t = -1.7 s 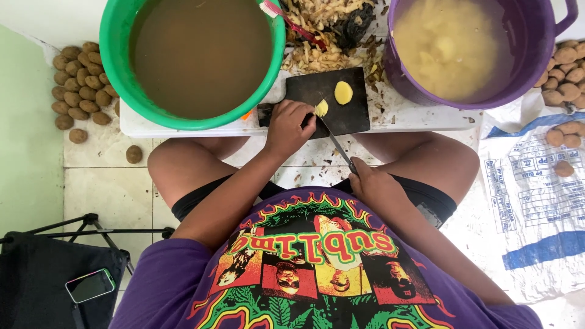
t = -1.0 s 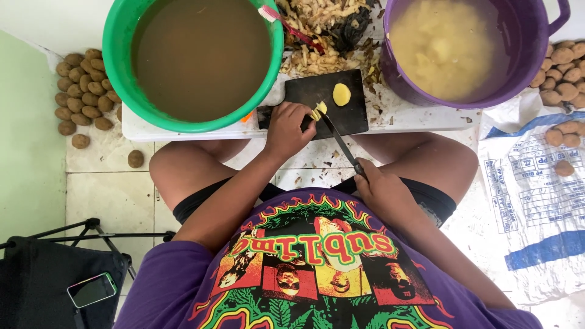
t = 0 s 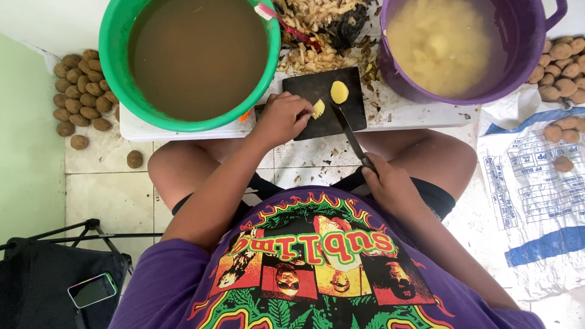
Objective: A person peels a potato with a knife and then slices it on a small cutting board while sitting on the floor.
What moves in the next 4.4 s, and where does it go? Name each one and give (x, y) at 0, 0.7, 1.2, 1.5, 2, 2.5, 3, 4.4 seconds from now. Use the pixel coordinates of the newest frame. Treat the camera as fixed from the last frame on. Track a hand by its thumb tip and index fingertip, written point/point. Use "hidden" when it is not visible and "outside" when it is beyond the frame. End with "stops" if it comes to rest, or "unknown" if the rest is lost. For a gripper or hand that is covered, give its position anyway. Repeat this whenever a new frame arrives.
kitchen knife: (352, 139) (342, 139) (342, 139) (343, 140) (346, 145) (341, 138) (374, 115) (349, 122)
peeled potato wedge: (318, 109) (314, 107) (317, 113) (318, 116) (332, 135) hidden hidden hidden
left hand: (308, 117)/(310, 114) (308, 114)/(316, 94) (310, 118)/(316, 106) (311, 121)/(319, 113) (324, 144)/(330, 136) (365, 81)/(348, 46) (334, 95)/(334, 70) (325, 104)/(325, 90)
right hand: (365, 171)/(367, 156) (363, 160)/(355, 152) (363, 162)/(355, 155) (362, 162)/(354, 154) (361, 161)/(352, 154) (362, 165)/(352, 155) (380, 152)/(374, 139) (360, 155)/(367, 140)

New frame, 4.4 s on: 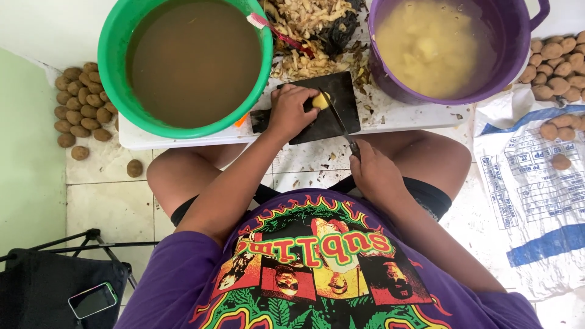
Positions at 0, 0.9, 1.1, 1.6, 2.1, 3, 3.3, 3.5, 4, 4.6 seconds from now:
kitchen knife: (341, 125) (339, 123) (338, 123) (338, 122) (336, 124) (359, 139) (344, 126) (341, 123) (335, 120) (335, 124)
right hand: (353, 157)/(359, 142) (351, 157)/(358, 145) (350, 156)/(358, 145) (352, 157)/(360, 147) (348, 159)/(358, 154) (374, 170)/(379, 159) (350, 156)/(360, 145) (346, 158)/(356, 146) (343, 155)/(352, 143) (341, 158)/(350, 153)

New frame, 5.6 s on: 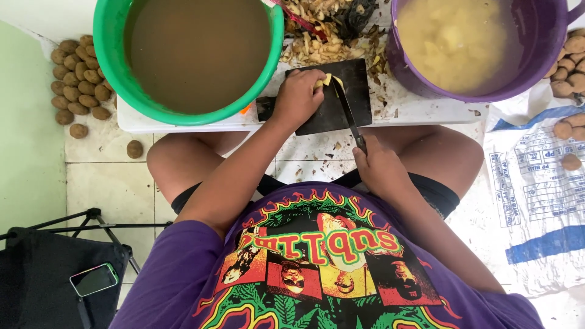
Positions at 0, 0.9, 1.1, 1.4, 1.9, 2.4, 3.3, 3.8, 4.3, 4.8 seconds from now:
kitchen knife: (349, 116) (328, 128) (327, 126) (329, 128) (331, 129) (330, 125) (327, 126) (334, 130) (330, 129) (328, 127)
peeled potato half: (323, 82) (304, 95) stops
left hand: (317, 89)/(325, 78) (302, 102)/(302, 99) (301, 101)/(302, 99) (301, 102)/(302, 100) (303, 103)/(303, 100) (302, 100)/(303, 98) (304, 103)/(308, 93) (303, 103)/(301, 98) stops
right hand: (355, 147)/(363, 140) (342, 159)/(345, 146) (341, 160)/(345, 146) (344, 161)/(348, 149) (345, 157)/(349, 146) (346, 158)/(349, 147) (341, 160)/(349, 147) (351, 164)/(356, 153) (346, 164)/(352, 152) (345, 162)/(350, 152)

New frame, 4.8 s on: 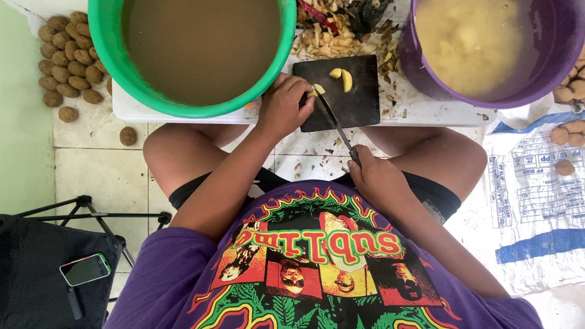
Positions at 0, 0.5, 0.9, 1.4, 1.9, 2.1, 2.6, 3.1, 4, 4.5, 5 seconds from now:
kitchen knife: (335, 124) (335, 125) (339, 129) (333, 125) (338, 130) (343, 133) (337, 126) (333, 123) (341, 132) (339, 127) (337, 128)
left hand: (310, 97)/(308, 93) (311, 96)/(309, 93) (312, 97)/(309, 83) (312, 98)/(311, 88) (312, 99)/(315, 82) (312, 98)/(309, 92) (311, 98)/(308, 94) (311, 96)/(309, 93) (313, 96)/(314, 82) (312, 97)/(308, 93) (312, 98)/(309, 93)

